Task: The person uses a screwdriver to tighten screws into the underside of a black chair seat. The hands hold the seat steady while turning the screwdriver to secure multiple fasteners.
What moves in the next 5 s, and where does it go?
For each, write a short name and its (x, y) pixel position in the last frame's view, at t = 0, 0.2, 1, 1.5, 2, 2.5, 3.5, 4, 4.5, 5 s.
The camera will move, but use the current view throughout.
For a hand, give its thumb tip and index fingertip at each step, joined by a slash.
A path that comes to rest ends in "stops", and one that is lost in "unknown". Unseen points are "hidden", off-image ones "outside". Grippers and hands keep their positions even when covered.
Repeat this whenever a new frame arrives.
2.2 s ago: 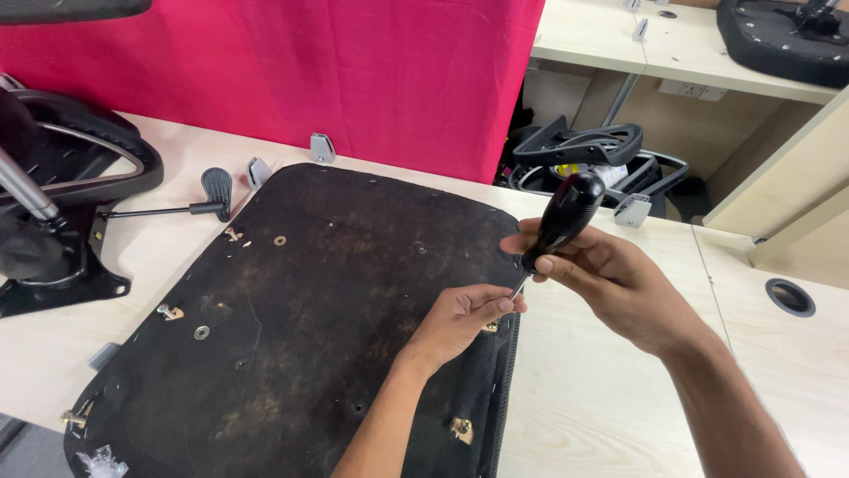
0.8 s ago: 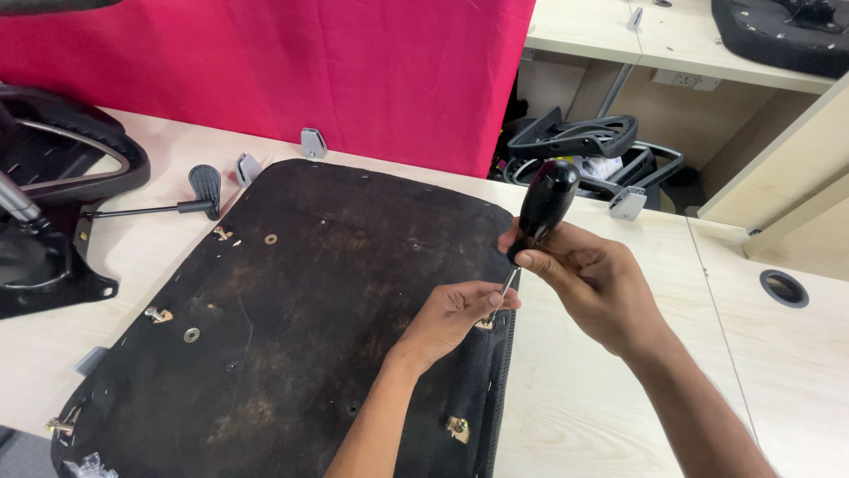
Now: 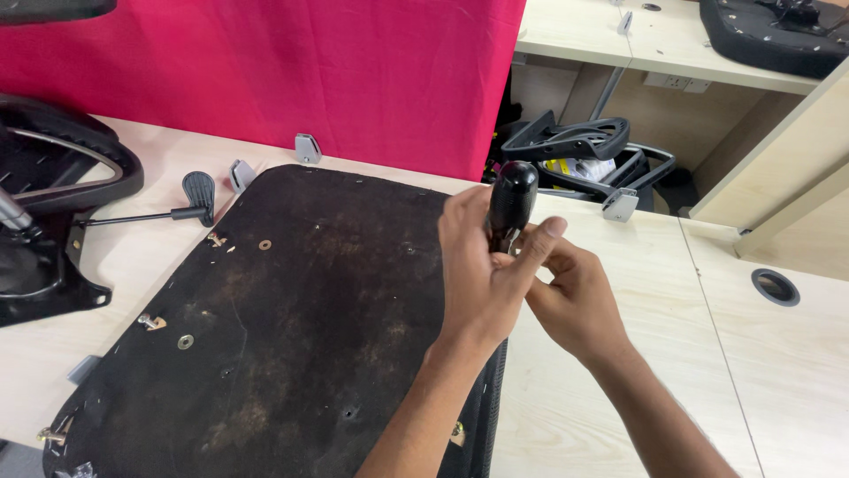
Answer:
black-handled screwdriver: (509, 212) (516, 201) (548, 206) (546, 226) (546, 227) (549, 214) (534, 215) (637, 227) (598, 308) (572, 318)
left hand: (573, 223)/(530, 202) (570, 184)/(548, 181) (595, 202)/(561, 242) (585, 217)/(549, 249) (583, 220)/(573, 249) (612, 221)/(587, 252) (594, 249)/(553, 261) (501, 290)/(502, 273) (456, 388)/(475, 377) (477, 444)/(470, 420)
right hand: (502, 264)/(497, 250) (513, 275)/(503, 253) (522, 281)/(518, 277) (514, 284)/(515, 273) (516, 288)/(525, 279) (514, 287)/(518, 275) (498, 288)/(505, 277) (599, 262)/(583, 236) (561, 360)/(554, 326) (542, 377)/(518, 325)

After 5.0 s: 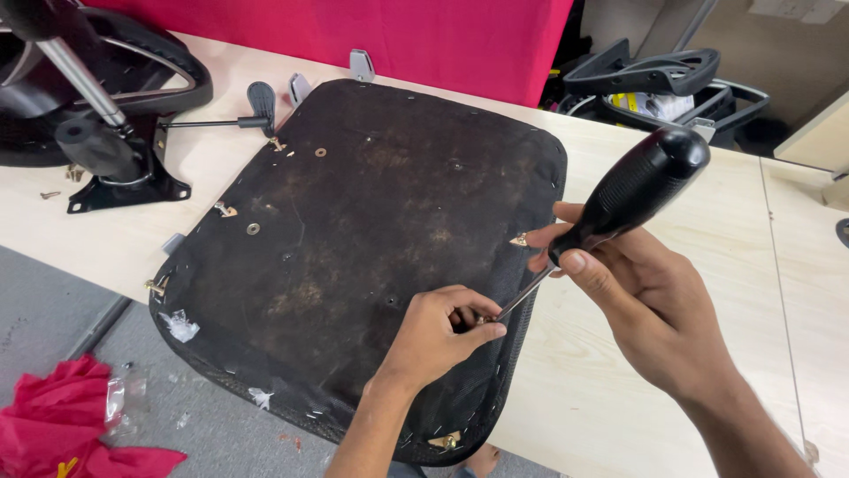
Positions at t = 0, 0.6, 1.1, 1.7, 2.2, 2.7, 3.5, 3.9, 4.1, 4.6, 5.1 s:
black-handled screwdriver: (614, 206) (575, 220) (566, 220) (593, 198) (565, 187) (572, 198) (574, 203) (578, 192) (582, 190) (579, 185) (566, 189)
left hand: (503, 335)/(499, 317) (501, 329)/(494, 316) (499, 328)/(494, 318) (495, 331)/(488, 319) (494, 327)/(484, 313) (488, 338)/(477, 324) stops
right hand: (575, 260)/(557, 215) (550, 272)/(520, 224) (546, 271)/(510, 261) (540, 256)/(543, 219) (539, 240)/(542, 206) (564, 236)/(532, 202) (550, 251)/(539, 211) (566, 251)/(553, 208) (566, 245)/(547, 183) (581, 240)/(549, 194) (555, 250)/(530, 195)

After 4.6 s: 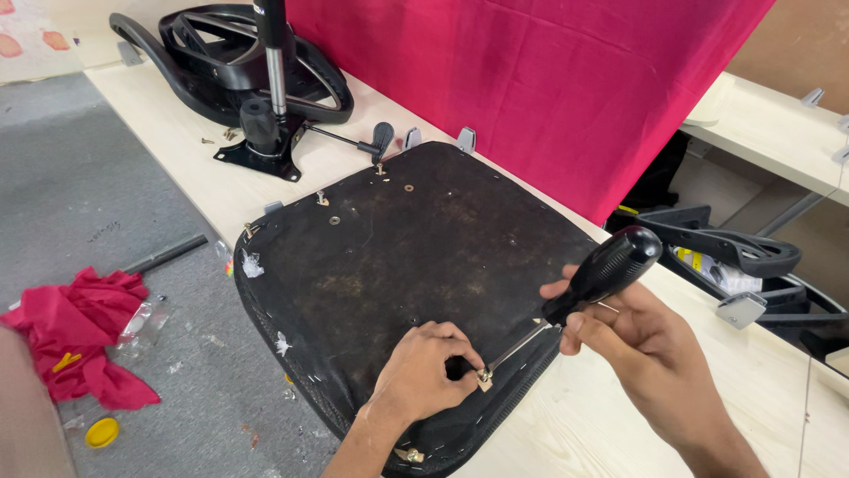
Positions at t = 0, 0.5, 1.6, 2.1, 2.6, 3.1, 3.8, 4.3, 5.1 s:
black-handled screwdriver: (597, 276) (585, 276) (594, 281) (579, 273) (570, 271) (555, 262) (571, 275) (572, 279) (567, 281)
left hand: (476, 382)/(477, 378) (478, 385)/(475, 376) (546, 335)/(545, 317) (550, 331)/(544, 295) (546, 322)/(536, 285) (539, 313)/(532, 279) (554, 329)/(538, 288) (553, 331)/(543, 294) (553, 336)/(541, 298)
right hand: (584, 320)/(570, 275) (559, 320)/(555, 271) (570, 315)/(564, 264) (568, 310)/(566, 270) (558, 309)/(565, 265) (563, 310)/(574, 243) (562, 314)/(576, 250) (566, 316)/(583, 248) (557, 317)/(576, 253)

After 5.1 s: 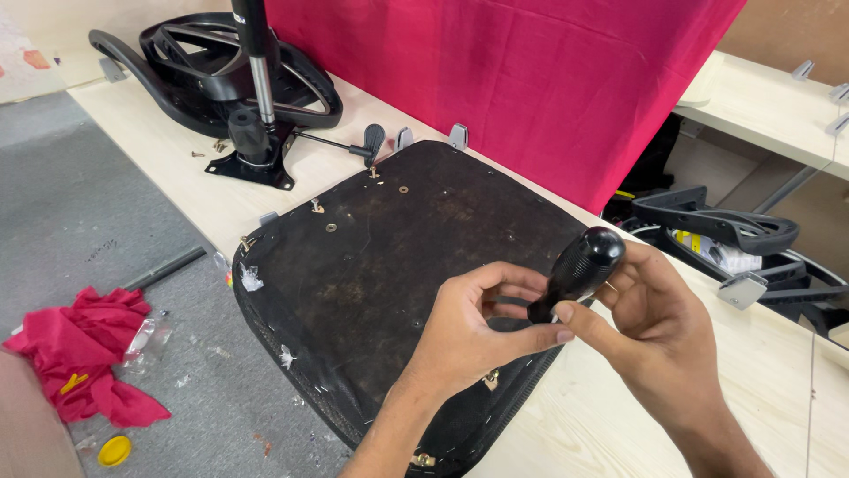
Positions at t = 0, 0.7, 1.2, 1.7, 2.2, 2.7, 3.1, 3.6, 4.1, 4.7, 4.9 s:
black-handled screwdriver: (574, 275) (556, 264) (565, 267) stops
left hand: (564, 332)/(549, 293) (545, 315)/(541, 275) (560, 321)/(539, 273) (558, 317)/(544, 282) (559, 322)/(542, 278) (561, 319)/(547, 276) (562, 323)/(545, 276) (561, 315)/(546, 274) (558, 320)/(544, 271) (556, 318)/(544, 279) (562, 320)/(544, 282)
right hand: (567, 311)/(582, 246) (570, 295)/(579, 220) (560, 304)/(577, 228) (571, 306)/(586, 230) (568, 304)/(587, 231) (575, 303)/(588, 233) (566, 301)/(587, 229) (572, 304)/(589, 228) (564, 300)/(586, 225) (568, 309)/(583, 234) (559, 302)/(576, 229)

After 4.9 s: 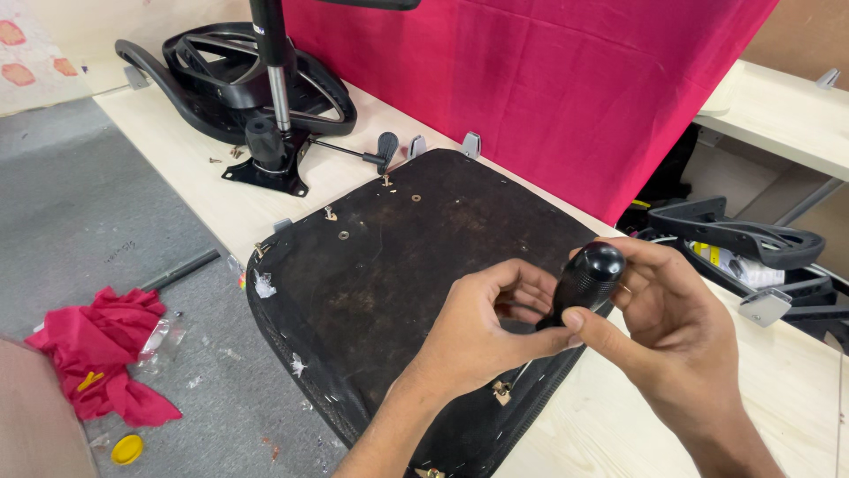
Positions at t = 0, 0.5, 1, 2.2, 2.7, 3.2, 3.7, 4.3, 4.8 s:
left hand: (578, 339)/(560, 298) (576, 330)/(562, 285) (576, 338)/(564, 285) (575, 338)/(554, 286) stops
right hand: (576, 320)/(594, 246) (590, 317)/(605, 238) (586, 313)/(608, 233) (596, 306)/(599, 235) (582, 304)/(599, 232) (587, 300)/(602, 235) (587, 310)/(599, 236) (583, 309)/(598, 237) (577, 306)/(597, 233)

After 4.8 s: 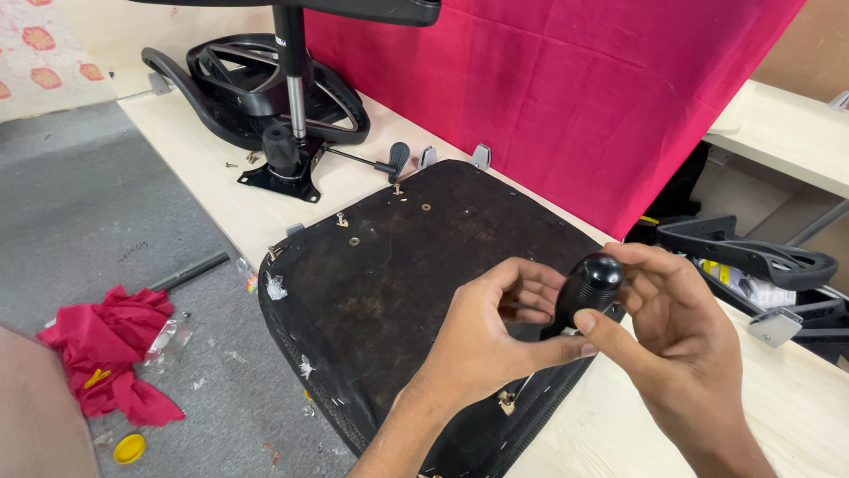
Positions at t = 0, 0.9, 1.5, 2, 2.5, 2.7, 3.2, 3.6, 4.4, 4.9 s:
right hand: (587, 319)/(608, 248) (606, 314)/(625, 250) (611, 318)/(622, 254) (593, 314)/(617, 251) (601, 317)/(619, 252) (594, 315)/(626, 251) (599, 314)/(617, 252) stops

